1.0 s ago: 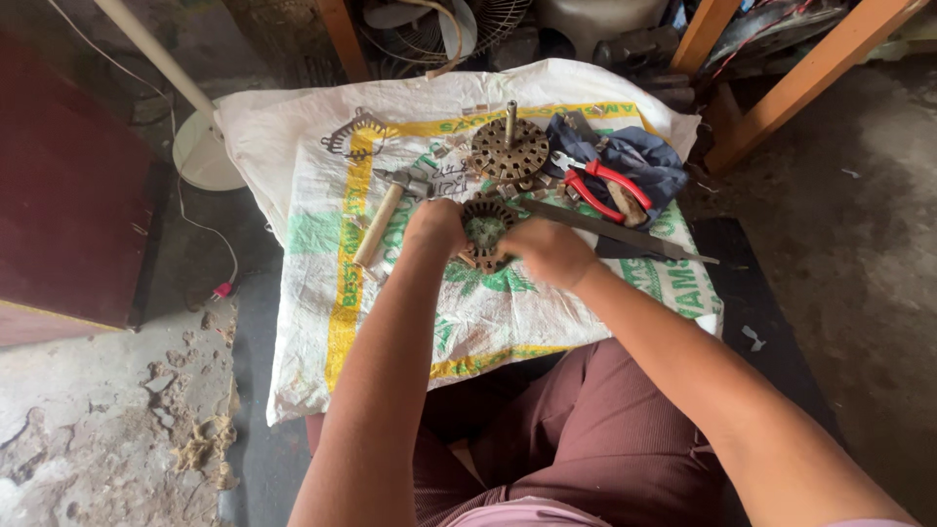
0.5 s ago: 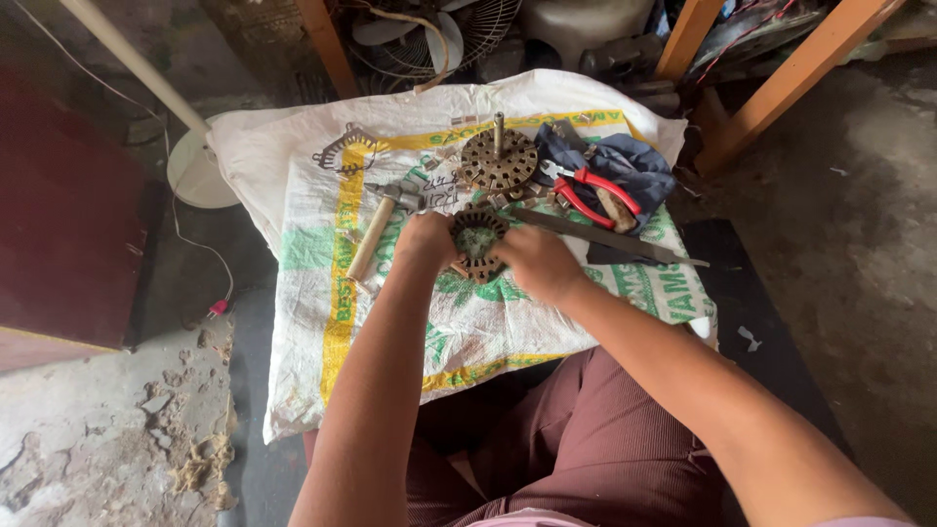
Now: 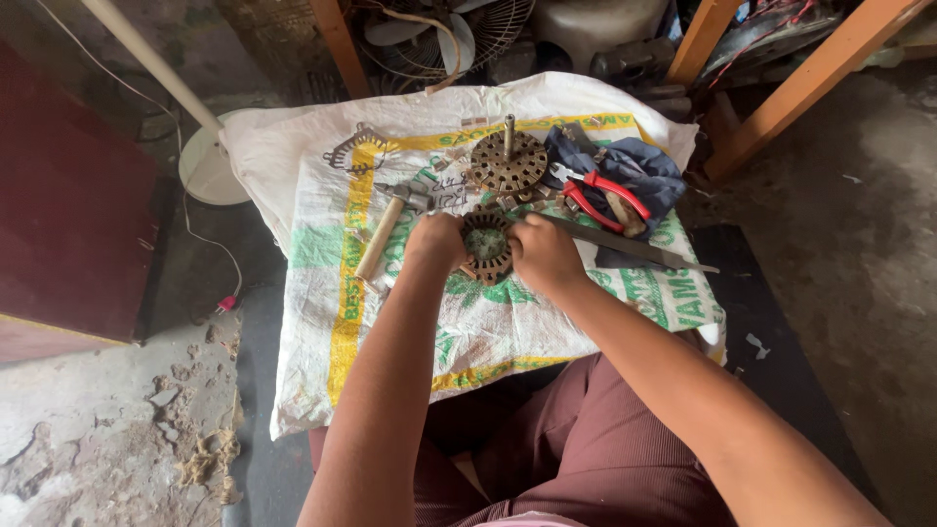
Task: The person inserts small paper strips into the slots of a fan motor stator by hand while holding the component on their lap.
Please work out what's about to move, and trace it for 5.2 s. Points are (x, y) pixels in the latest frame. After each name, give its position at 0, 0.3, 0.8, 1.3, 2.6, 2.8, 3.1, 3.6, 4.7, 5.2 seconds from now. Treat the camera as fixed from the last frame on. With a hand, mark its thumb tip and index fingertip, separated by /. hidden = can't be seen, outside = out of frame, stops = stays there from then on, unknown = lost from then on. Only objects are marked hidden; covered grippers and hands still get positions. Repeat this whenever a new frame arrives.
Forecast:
left hand: (467, 263)/(462, 239) (471, 263)/(462, 238) (470, 260)/(466, 236) (473, 261)/(465, 237) (484, 221)/(500, 206) (495, 219)/(499, 211) (479, 211)/(478, 196) (482, 217)/(495, 199) (447, 219)/(440, 225) (455, 209)/(454, 210)
right hand: (515, 242)/(514, 246) (508, 218)/(504, 222) (520, 223)/(515, 226) (526, 237)/(522, 239) (547, 228)/(547, 223) (552, 225)/(553, 222) (554, 223)/(553, 220) stops

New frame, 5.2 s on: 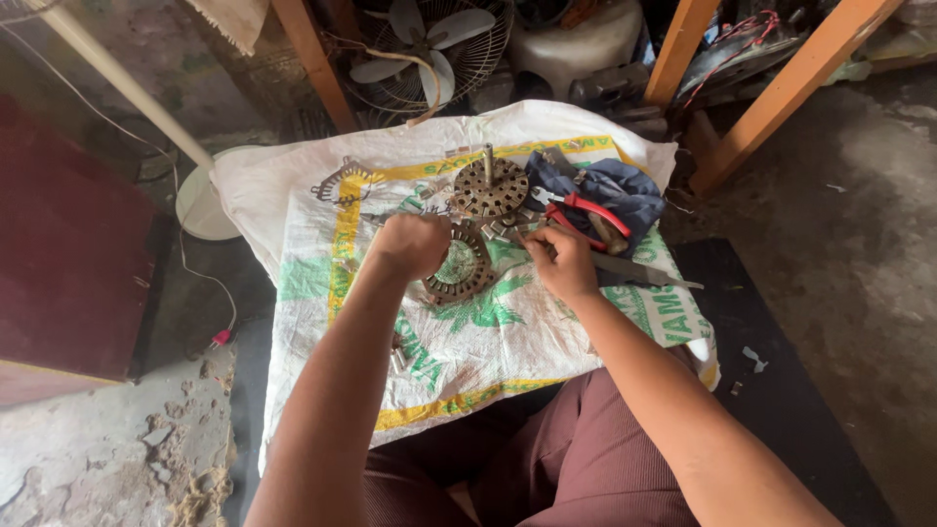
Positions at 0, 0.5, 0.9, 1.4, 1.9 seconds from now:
left hand: (433, 239)/(432, 239) (441, 265)/(437, 258) (443, 264)/(431, 262) (475, 298)/(437, 273) (469, 295)/(434, 273)
right hand: (528, 244)/(528, 239) (528, 247)/(528, 243) (512, 260)/(514, 259) (496, 264)/(494, 260) (494, 276)/(488, 270)

